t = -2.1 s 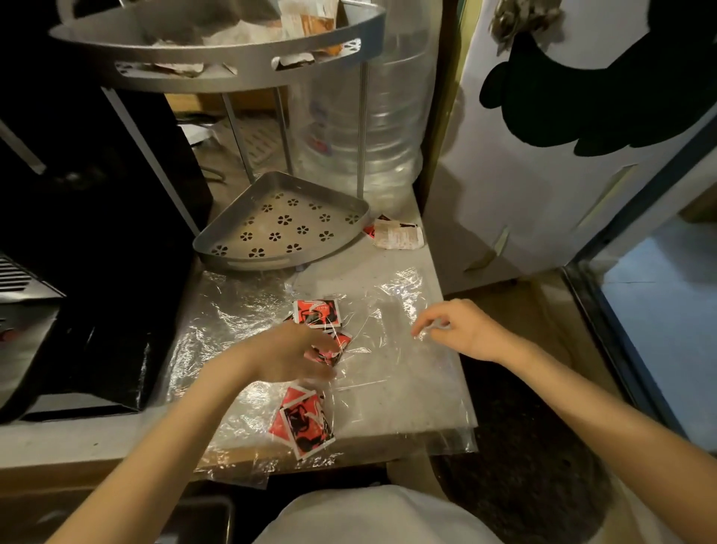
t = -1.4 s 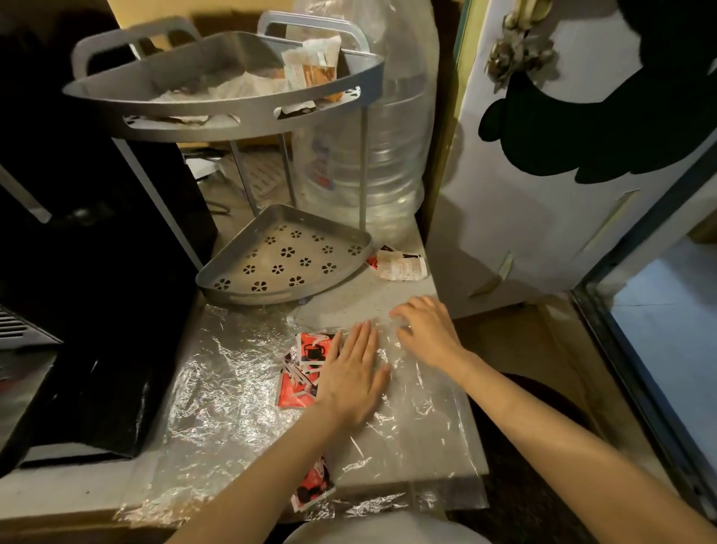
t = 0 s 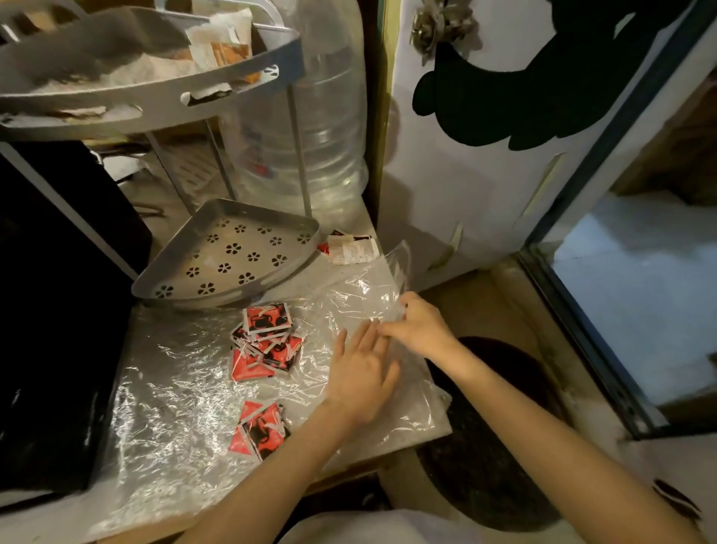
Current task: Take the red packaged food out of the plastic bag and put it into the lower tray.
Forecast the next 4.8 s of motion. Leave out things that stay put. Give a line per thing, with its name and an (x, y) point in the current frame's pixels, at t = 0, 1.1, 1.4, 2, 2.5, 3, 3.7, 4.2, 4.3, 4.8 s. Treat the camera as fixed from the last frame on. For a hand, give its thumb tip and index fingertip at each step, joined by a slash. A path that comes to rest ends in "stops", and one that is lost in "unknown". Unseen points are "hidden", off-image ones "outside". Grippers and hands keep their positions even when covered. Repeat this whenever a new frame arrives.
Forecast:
clear plastic bag: (330, 376) (370, 365) (328, 370) (330, 383) (340, 399) (347, 409) (344, 393) (310, 368) (296, 349) (177, 235)
bunch of red and black packets: (264, 342) (264, 342) (257, 345) (242, 352) (281, 350) (294, 348) (295, 298) (272, 273) (260, 260) (100, 107)
left hand: (401, 357)/(386, 318) (356, 331)/(362, 314) (284, 341)/(273, 308) (264, 416)/(232, 397) (263, 422)/(244, 420) (253, 423)/(243, 405) (250, 307)/(262, 311) (269, 293)/(269, 283) (259, 284)/(254, 268) (161, 168)/(133, 119)
right hand: (373, 325)/(388, 302) (412, 285)/(416, 261) (313, 298)/(301, 257) (269, 346)/(263, 300) (309, 346)/(308, 324) (314, 339)/(309, 328) (327, 295)/(324, 298) (300, 283)/(293, 270) (286, 273)/(278, 257) (215, 181)/(184, 122)

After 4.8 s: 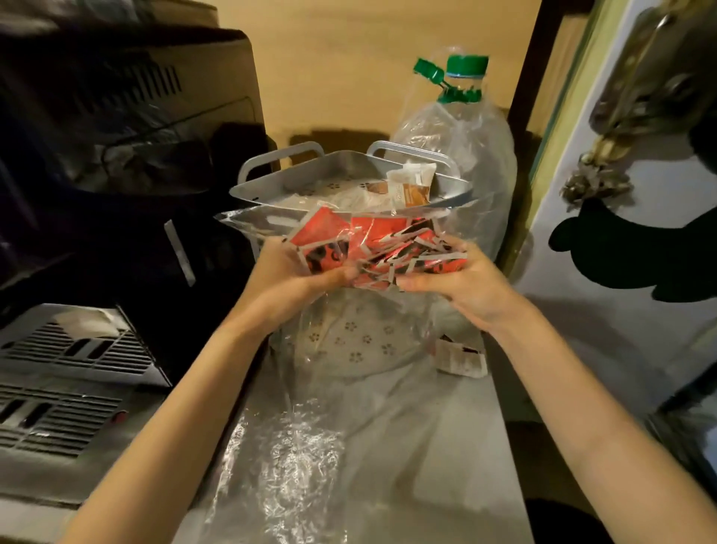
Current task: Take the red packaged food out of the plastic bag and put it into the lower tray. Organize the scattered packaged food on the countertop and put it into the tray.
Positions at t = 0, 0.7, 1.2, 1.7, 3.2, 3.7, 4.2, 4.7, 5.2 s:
clear plastic bag: (358, 325) (357, 307) (366, 321) (350, 309) (365, 293) (350, 283) (353, 273) (376, 261) (442, 276)
bunch of red and black packets: (375, 249) (379, 290) (388, 315) (356, 328) (360, 319) (349, 333) stops
left hand: (363, 274)/(364, 242) (358, 319)/(338, 320) (378, 313)/(379, 293) (331, 295)/(334, 287) (321, 285)/(318, 277) (304, 311)/(299, 301) (310, 288)/(309, 282) (316, 278)/(311, 269) (371, 301)/(379, 301)
right hand: (398, 292)/(390, 247) (393, 302)/(384, 279) (405, 320)/(401, 304) (388, 305)/(382, 286) (414, 296)/(412, 286) (405, 275)/(406, 265) (401, 280)/(399, 274) (443, 261)/(440, 259) (538, 297)/(532, 296)

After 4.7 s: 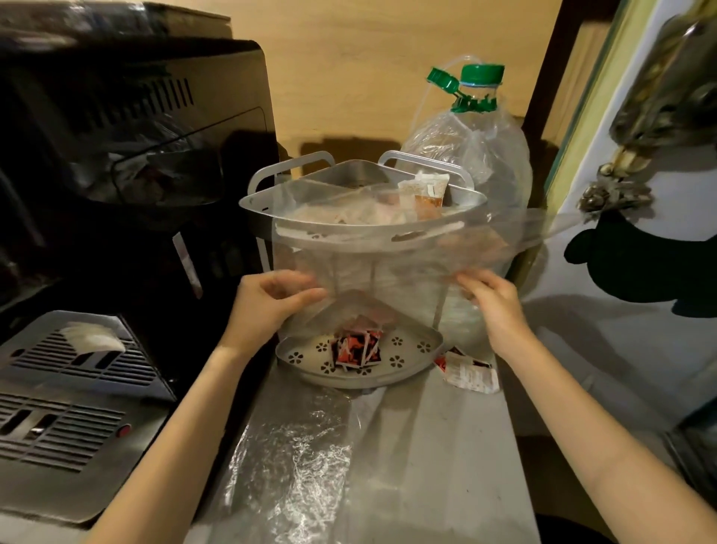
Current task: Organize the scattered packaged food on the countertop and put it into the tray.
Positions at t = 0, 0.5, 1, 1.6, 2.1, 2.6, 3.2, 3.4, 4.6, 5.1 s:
clear plastic bag: (387, 275) (479, 305) (639, 451) (593, 501) (571, 428) (454, 432) (304, 503) (286, 515) (297, 491) (332, 415)
left hand: (325, 292)/(320, 283) (382, 318)/(390, 318) (455, 352)/(419, 288) (473, 378)/(471, 365) (467, 352)/(417, 273) (394, 418)/(398, 411) (263, 434)/(248, 384) (298, 424)/(296, 386) (348, 418)/(348, 405) (471, 379)/(471, 349)
right hand: (456, 275)/(453, 273) (557, 316)/(550, 316) (685, 401)/(684, 380) (653, 453)/(640, 428) (569, 396)/(557, 387) (490, 413)/(481, 398) (362, 483)/(366, 489) (346, 494)/(348, 499) (415, 437)/(407, 433) (484, 383)/(494, 353)

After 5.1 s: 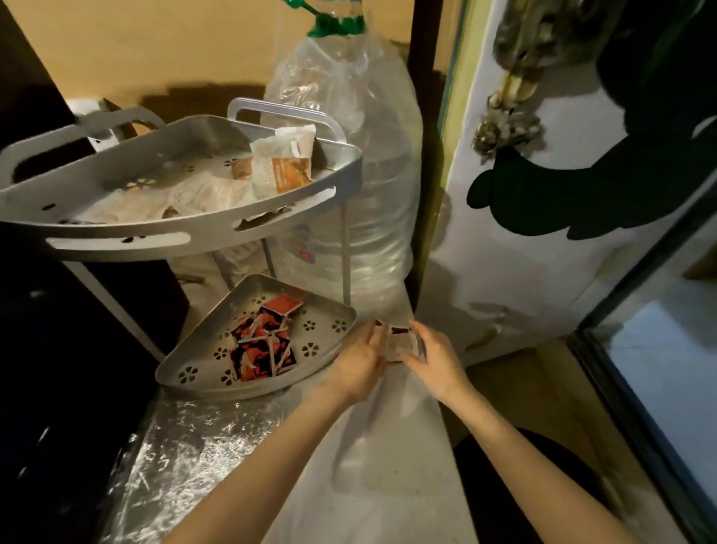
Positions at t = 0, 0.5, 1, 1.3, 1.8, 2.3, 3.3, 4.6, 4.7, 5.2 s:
white and orange packets: (399, 344) (400, 348) (394, 342) (374, 272) (186, 112) (209, 176) (194, 177) stops
pair of red and black packets: (394, 329) (394, 329) (394, 329) (394, 329) (394, 329) (394, 329) (391, 335) (363, 322) (340, 313) (276, 332)
left hand: (388, 351)/(386, 319) (378, 345)/(380, 325) (378, 339)/(380, 317) (349, 272)/(353, 242) (126, 112)/(133, 51) (180, 158)/(203, 156) (383, 346)/(382, 313) (349, 312)/(351, 309) (314, 304)/(323, 296) (239, 336)/(248, 327)
right hand: (402, 353)/(409, 318) (405, 349)/(408, 327) (400, 341)/(400, 335) (389, 259)/(385, 264) (220, 97)/(204, 87) (223, 151)/(201, 158) (411, 338)/(415, 312) (370, 320)/(368, 323) (341, 310)/(339, 311) (287, 328)/(285, 324)

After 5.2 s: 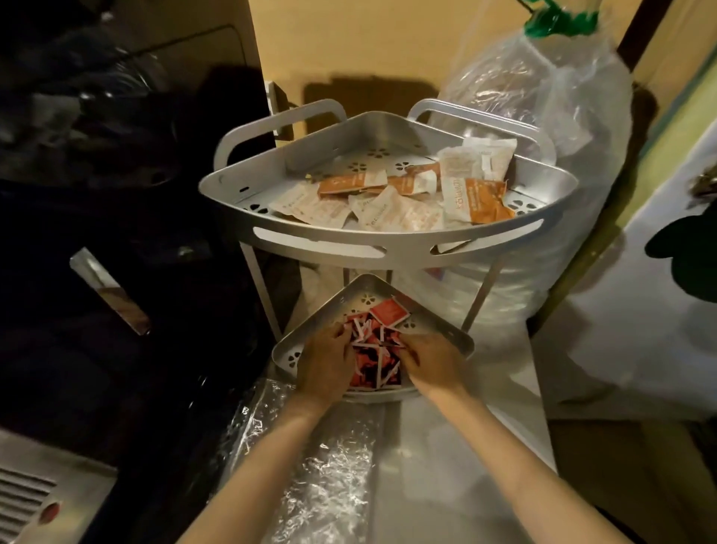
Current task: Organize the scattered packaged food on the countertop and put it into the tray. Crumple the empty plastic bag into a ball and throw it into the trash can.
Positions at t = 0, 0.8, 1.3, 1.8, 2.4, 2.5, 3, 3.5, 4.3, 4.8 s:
clear plastic bag: (314, 466) (314, 466) (319, 480) (314, 480) (355, 478) (370, 479) (395, 471) (368, 439) (380, 427) (382, 417)
crinkled clear plastic bag: (311, 471) (311, 471) outside outside outside outside outside outside outside outside
left hand: (351, 340)/(360, 332) (312, 408)/(300, 372) (288, 516)/(264, 458) (289, 515)/(265, 460) (303, 496)/(262, 447) (319, 500)/(274, 450) (345, 531)/(328, 484) (313, 466)/(303, 418) (309, 475)/(324, 437) (336, 469)/(324, 434)
right hand: (398, 344)/(393, 337) (383, 408)/(388, 374) (341, 513)/(378, 456) (327, 523)/(348, 462) (388, 515)/(388, 519) (409, 518)/(406, 519) (452, 514)/(452, 495) (462, 492)/(446, 470) (462, 504)/(454, 430) (450, 487)/(449, 464)

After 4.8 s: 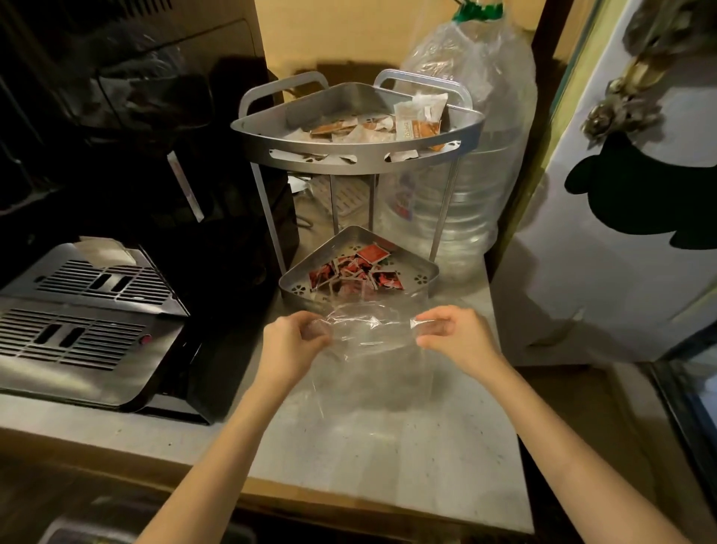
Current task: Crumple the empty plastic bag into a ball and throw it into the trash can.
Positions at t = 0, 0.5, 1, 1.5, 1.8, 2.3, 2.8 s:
clear plastic bag: (372, 348) (370, 342) (325, 372) (188, 523) outside outside outside
crinkled clear plastic bag: (370, 351) (368, 344) (323, 375) (186, 526) outside outside outside
left hand: (332, 332)/(323, 313) (356, 329)/(358, 320) (313, 380)/(296, 338) (209, 533)/(182, 468) outside outside outside
right hand: (414, 343)/(412, 323) (394, 352)/(383, 302) (358, 352)/(350, 344) (209, 476)/(193, 469) outside outside outside

